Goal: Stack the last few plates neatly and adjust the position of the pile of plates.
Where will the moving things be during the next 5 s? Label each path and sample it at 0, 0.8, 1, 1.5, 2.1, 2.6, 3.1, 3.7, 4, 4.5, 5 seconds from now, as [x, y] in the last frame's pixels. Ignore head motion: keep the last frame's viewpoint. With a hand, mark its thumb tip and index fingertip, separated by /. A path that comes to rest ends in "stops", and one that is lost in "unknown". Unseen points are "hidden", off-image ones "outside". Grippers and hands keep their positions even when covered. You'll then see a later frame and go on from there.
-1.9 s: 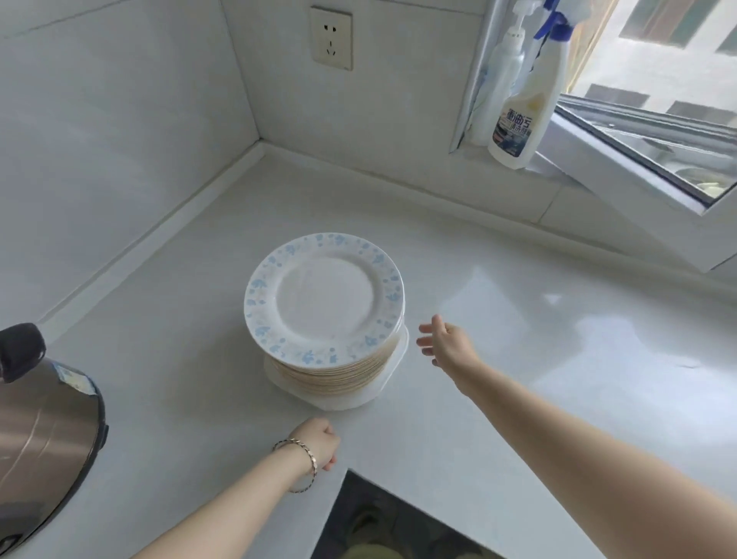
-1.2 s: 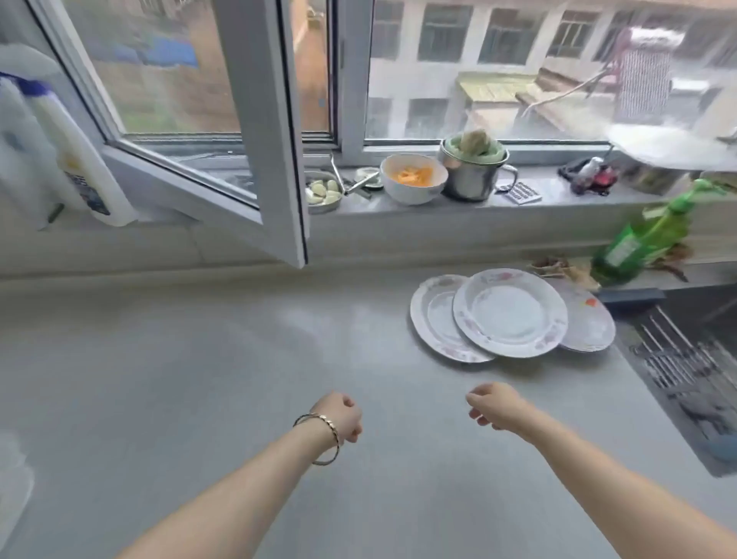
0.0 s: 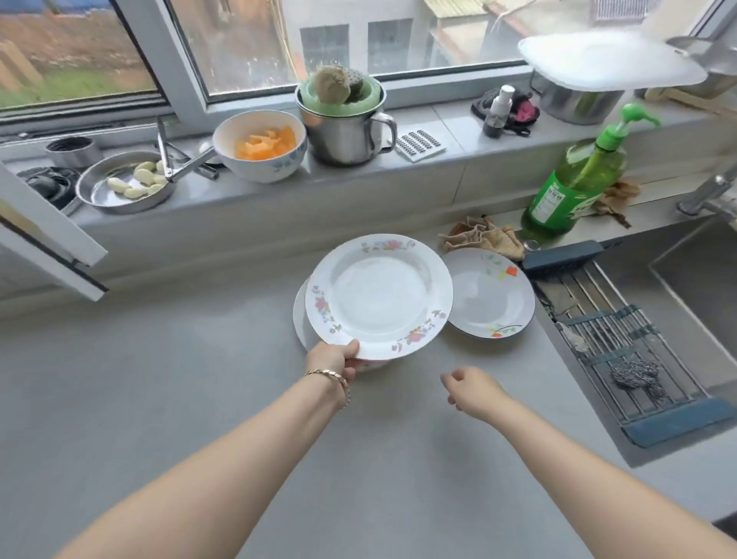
white plate with pink flowers: [379, 296] outside outside outside outside outside outside stops
white plate with pink flowers: [309, 318] [309, 318] [309, 318] [309, 318] [309, 318] [309, 318] [309, 318] [309, 318] [350, 309] [316, 315] outside
left hand: [356, 350]/[351, 341] outside outside outside outside outside outside [315, 397]/[319, 400] [341, 353]/[336, 347] [284, 360]/[284, 351] outside
right hand: [443, 374]/[448, 390] outside outside outside outside outside outside [424, 422]/[419, 430] [448, 371]/[443, 378] [404, 356]/[402, 365] [148, 454]/[171, 453]

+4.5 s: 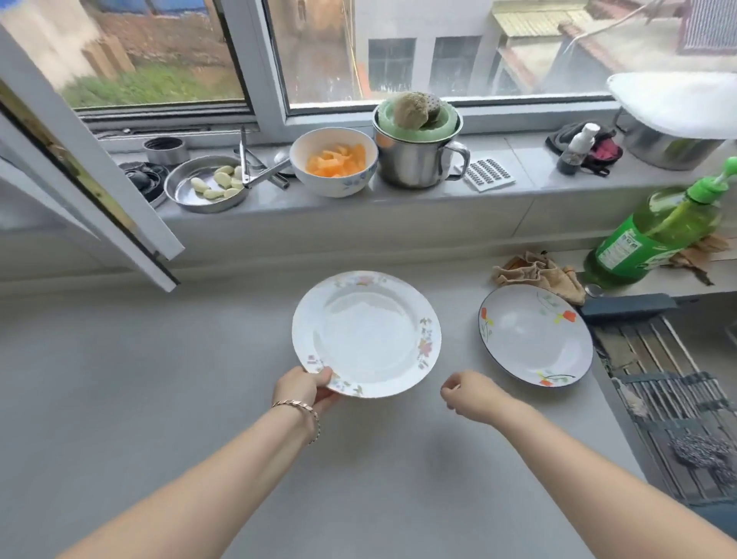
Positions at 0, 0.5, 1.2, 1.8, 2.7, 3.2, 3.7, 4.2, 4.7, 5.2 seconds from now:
white plate with pink flowers: [366, 334] outside outside outside outside stops
dark-rimmed plate with orange tulips: [536, 335] [536, 335] [536, 335] [536, 335] [536, 335] [536, 335] [523, 333] [468, 332] [92, 394] outside
left hand: [329, 374]/[331, 365] outside outside outside outside [370, 437]/[373, 435] [501, 358]/[497, 363] [443, 375]/[450, 369] outside outside
right hand: [448, 389]/[443, 398] [196, 444]/[215, 446] outside outside [134, 526]/[160, 520] [501, 464]/[494, 470] [578, 431]/[571, 425] [541, 412]/[531, 409] [266, 431]/[255, 441] outside

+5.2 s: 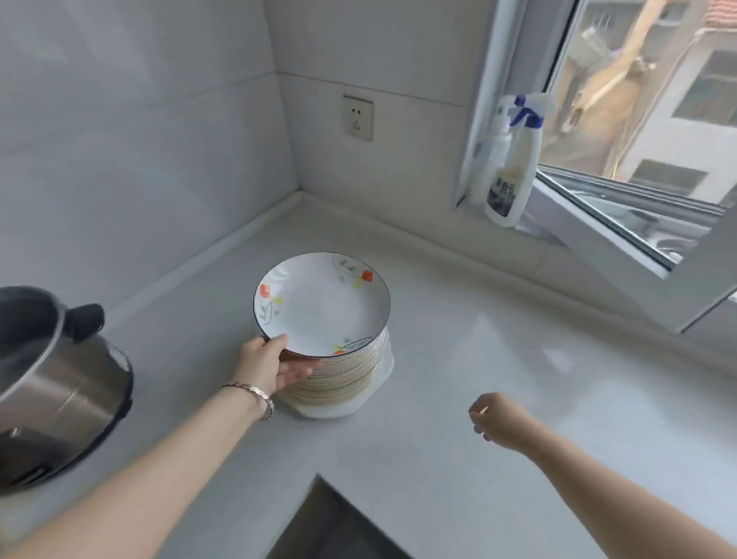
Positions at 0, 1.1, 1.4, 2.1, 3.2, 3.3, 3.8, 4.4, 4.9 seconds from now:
white plate with pink flowers: [334, 352] [334, 352] [334, 352] [314, 333] [306, 255] [304, 247] [299, 215] [295, 200] [291, 196]
dark-rimmed plate with orange tulips: [321, 304] [313, 306] [315, 310] [332, 318] [317, 246] [316, 238] [306, 203] [297, 186] [294, 183]
tall stack of plates: [333, 371] [333, 371] [333, 371] [326, 385] [314, 295] [313, 285] [305, 248] [300, 232] [294, 223]
left hand: [289, 338]/[300, 340] [253, 325]/[266, 345] [228, 370]/[235, 368] [276, 391]/[279, 393] [271, 305]/[272, 302] [270, 299]/[268, 291] [270, 265]/[268, 259] [267, 249]/[267, 251] [226, 183]/[227, 180]
right hand: [477, 416]/[470, 421] [435, 376]/[430, 381] [404, 377]/[399, 378] [372, 383]/[368, 385] [353, 304]/[348, 301] [351, 296]/[344, 293] [341, 259]/[337, 257] [336, 246]/[334, 244] [345, 189]/[345, 191]

